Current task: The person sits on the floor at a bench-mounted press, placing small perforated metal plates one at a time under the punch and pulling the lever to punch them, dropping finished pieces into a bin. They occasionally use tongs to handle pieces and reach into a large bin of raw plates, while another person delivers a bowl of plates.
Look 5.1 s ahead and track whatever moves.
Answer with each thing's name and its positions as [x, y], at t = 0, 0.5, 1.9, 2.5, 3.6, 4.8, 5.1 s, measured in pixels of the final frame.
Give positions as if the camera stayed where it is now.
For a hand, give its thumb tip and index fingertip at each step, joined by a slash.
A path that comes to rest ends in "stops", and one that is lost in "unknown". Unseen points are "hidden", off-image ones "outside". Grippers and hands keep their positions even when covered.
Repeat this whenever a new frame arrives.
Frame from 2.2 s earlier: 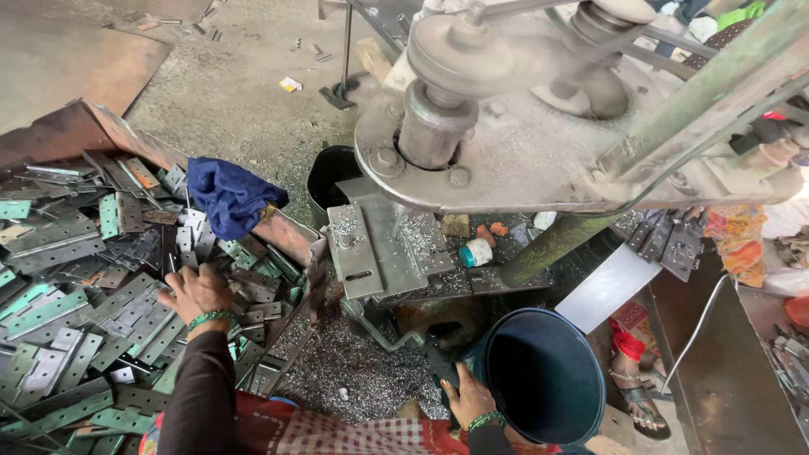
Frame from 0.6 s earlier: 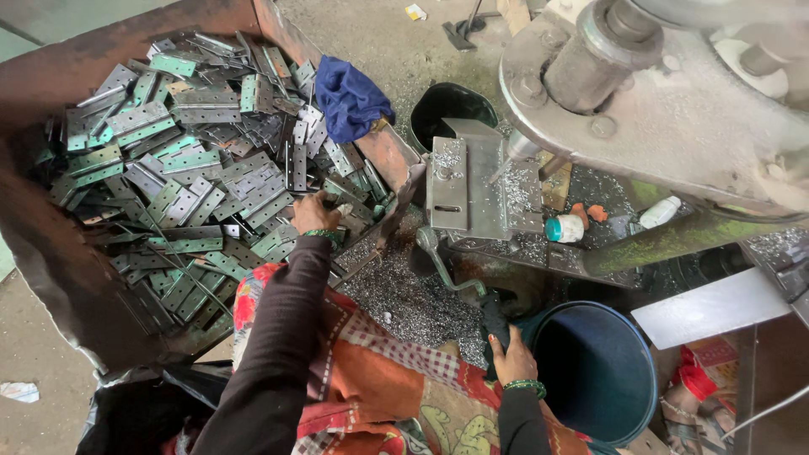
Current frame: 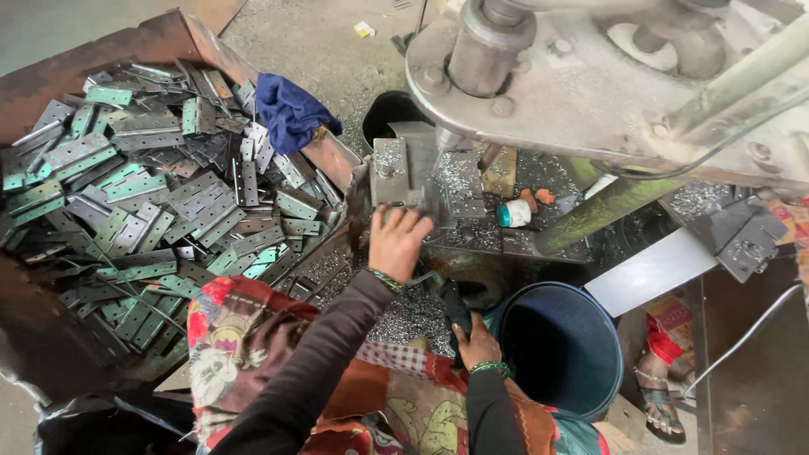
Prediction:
press lever with black-wrapped handle: [447, 292] [461, 277] [453, 292] stops
perforated metal hinge plate: [404, 206] [425, 202] [422, 178] [419, 169] [441, 228] [430, 195] [426, 205]
left hand: [419, 232]/[429, 221] [424, 231]/[420, 207] [423, 214]/[423, 194] [419, 199]/[416, 182] [419, 244]/[430, 231] [421, 213]/[421, 183] [423, 232]/[421, 196]
right hand: [456, 326]/[470, 315] [476, 309]/[493, 299] [460, 328]/[478, 311] [458, 328]/[474, 313] [464, 316]/[482, 304] stops

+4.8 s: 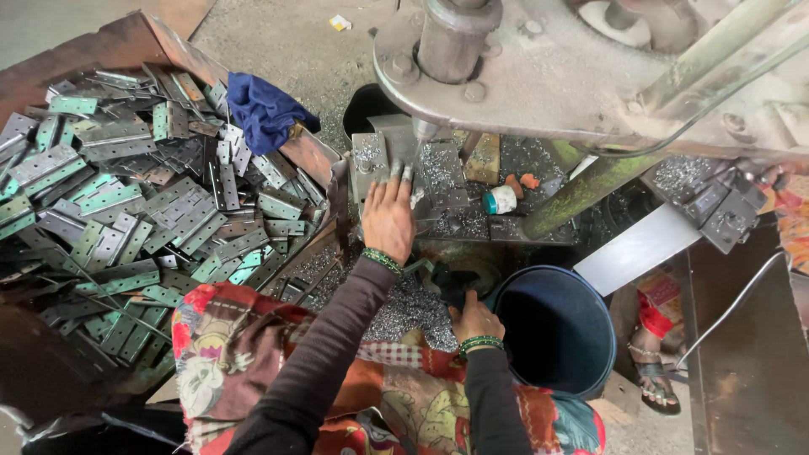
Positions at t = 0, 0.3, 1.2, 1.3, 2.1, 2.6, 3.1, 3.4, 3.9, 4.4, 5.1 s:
perforated metal hinge plate: [412, 185] [408, 195] [410, 192] [409, 191] [405, 173] [400, 161] [401, 149] [398, 148] hidden hidden hidden
perforated metal hinge plate: hidden hidden hidden hidden hidden hidden hidden hidden hidden [245, 228] [343, 195]
left hand: [404, 203]/[402, 172] [407, 222]/[403, 186] [407, 221]/[398, 195] [404, 221]/[397, 198] [405, 212]/[402, 190] [401, 200]/[397, 178] [403, 192]/[398, 174] [393, 190]/[396, 175] [342, 204]/[340, 180] [249, 226]/[242, 212] [323, 210]/[328, 194]
right hand: [451, 309]/[470, 297] [451, 309]/[468, 297] [463, 306]/[478, 294] [460, 323]/[472, 300] [452, 311]/[467, 298] [449, 318]/[465, 301] [448, 322]/[462, 301] [462, 312]/[473, 294] [451, 308]/[466, 292] stops

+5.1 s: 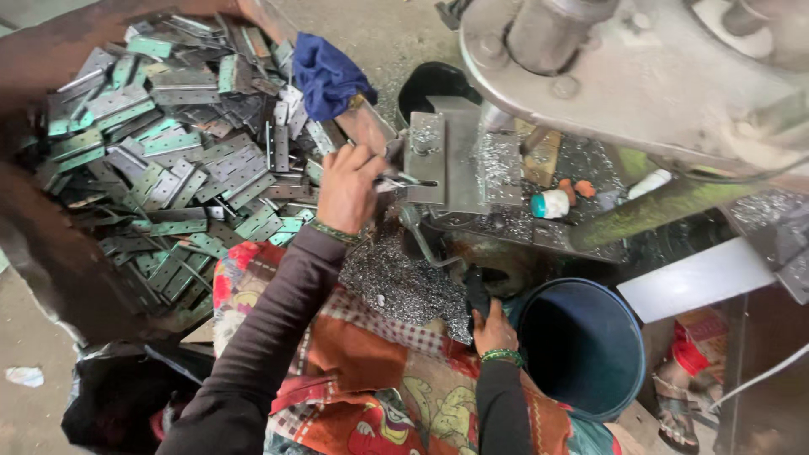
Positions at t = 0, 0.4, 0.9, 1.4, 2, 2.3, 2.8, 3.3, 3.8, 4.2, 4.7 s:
perforated metal hinge plate: [396, 181] [457, 194] [461, 178] [462, 179] [460, 166] [459, 161] [457, 147] [458, 137] [466, 189] [468, 192] [458, 179]
left hand: [373, 192]/[381, 177] [421, 206]/[444, 198] [460, 205]/[457, 179] [459, 205]/[455, 180] [452, 191]/[453, 174] [454, 192]/[454, 166] [453, 177]/[451, 151] [455, 162]/[455, 141] [446, 226]/[450, 193] [452, 202]/[458, 187] [449, 208]/[457, 182]
right hand: [476, 314]/[494, 300] [475, 311]/[493, 297] [492, 307]/[510, 297] [496, 307]/[515, 296] [493, 312]/[511, 299] [480, 314]/[499, 303] [474, 312]/[493, 302] [475, 313]/[494, 301] [482, 300]/[502, 291] stops

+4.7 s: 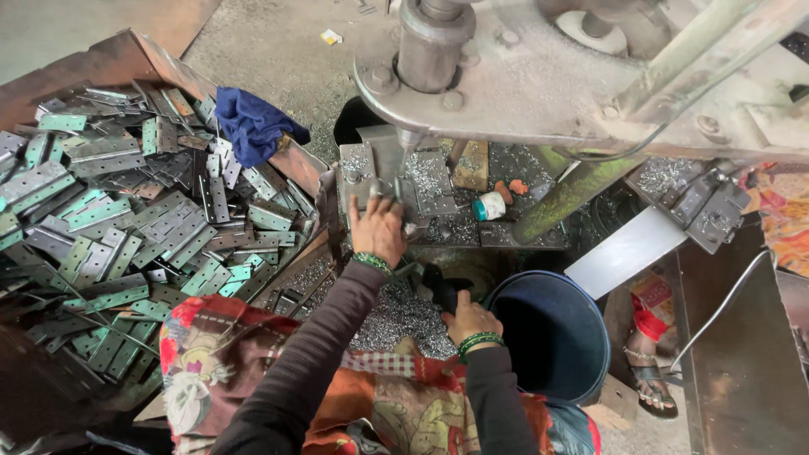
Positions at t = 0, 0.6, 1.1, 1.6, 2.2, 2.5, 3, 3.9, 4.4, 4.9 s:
press lever with black-wrapped handle: [435, 282] [436, 293] [436, 292] [437, 291] [434, 294] [440, 282] [438, 284] [433, 289] [442, 292] [446, 294]
perforated metal hinge plate: [399, 200] [394, 193] [395, 181] [393, 174] [391, 171] [389, 165] [390, 160] hidden hidden hidden
left hand: [396, 228]/[398, 203] [394, 230]/[395, 201] [391, 213]/[390, 190] [391, 204]/[391, 191] [389, 216]/[389, 197] [390, 209]/[384, 196] [387, 205]/[388, 191] [394, 205]/[388, 178] [246, 242]/[219, 220] [247, 234]/[244, 230]

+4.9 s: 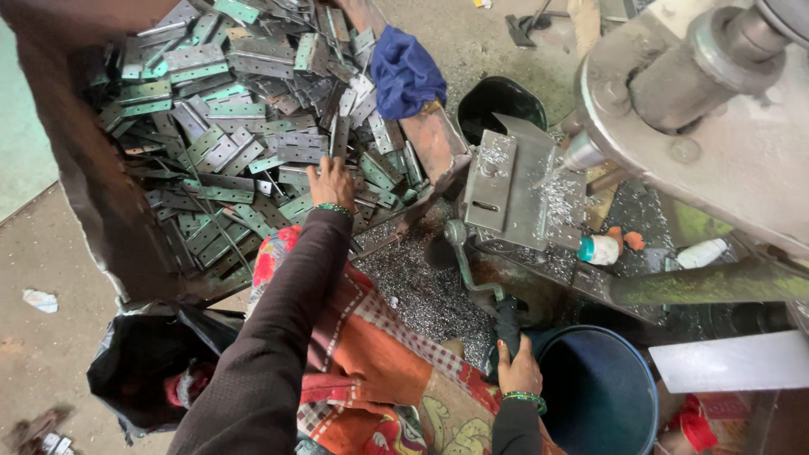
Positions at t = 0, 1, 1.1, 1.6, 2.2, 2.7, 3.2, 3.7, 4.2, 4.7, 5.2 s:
press lever with black-wrapped handle: [506, 310] [500, 307] [500, 306] [493, 297] [494, 298] [516, 297] [518, 294] [519, 297] [505, 304] [494, 306] [509, 296]
perforated metal hinge plate: hidden [365, 195] [369, 193] [394, 164] [508, 204] [512, 190] [522, 190] [519, 184] [520, 166] [521, 156] [520, 210]
left hand: [349, 176]/[347, 171] [354, 189]/[355, 178] [358, 182]/[357, 174] [379, 163]/[375, 149] [498, 224]/[499, 194] [516, 219]/[507, 182] [510, 222]/[511, 191] [506, 214]/[506, 187] [510, 196]/[512, 173] [514, 195]/[512, 169] [490, 243]/[504, 210]
right hand: [501, 344]/[521, 333] [497, 343]/[517, 333] [497, 342]/[516, 331] [491, 330]/[511, 322] [491, 333]/[511, 324] [517, 333]/[538, 330] [524, 335]/[545, 331] [522, 340]/[542, 334] [510, 339]/[529, 332] [495, 349]/[517, 338] [508, 330]/[529, 322]

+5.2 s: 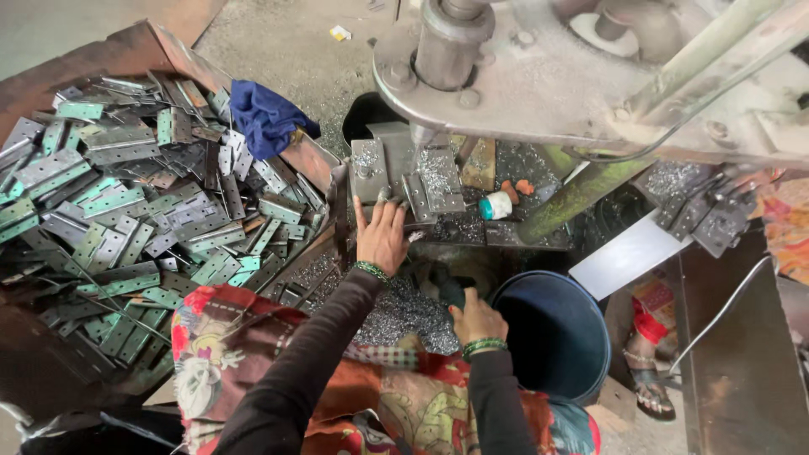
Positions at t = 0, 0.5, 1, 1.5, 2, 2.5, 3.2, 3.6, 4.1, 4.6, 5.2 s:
perforated metal hinge plate: [416, 198] [425, 227] [404, 194] [407, 192] [407, 194] [408, 193] [407, 188] [405, 182] [401, 171] [402, 157] hidden
left hand: [403, 237]/[402, 204] [405, 225]/[410, 214] [428, 222]/[421, 204] [411, 224]/[399, 195] [406, 219]/[400, 204] [404, 220]/[400, 202] [403, 217]/[400, 192] [403, 213]/[402, 187] [402, 208]/[398, 189] [404, 188]/[399, 175] [398, 202]/[397, 178]
right hand: [452, 308]/[468, 294] [447, 310]/[464, 296] [448, 312]/[464, 302] [456, 301]/[474, 291] [461, 308]/[480, 298] [459, 316]/[476, 304] [466, 314]/[481, 301] [453, 323]/[469, 304] [450, 328]/[465, 314] [450, 323]/[464, 302] [447, 320]/[462, 305]

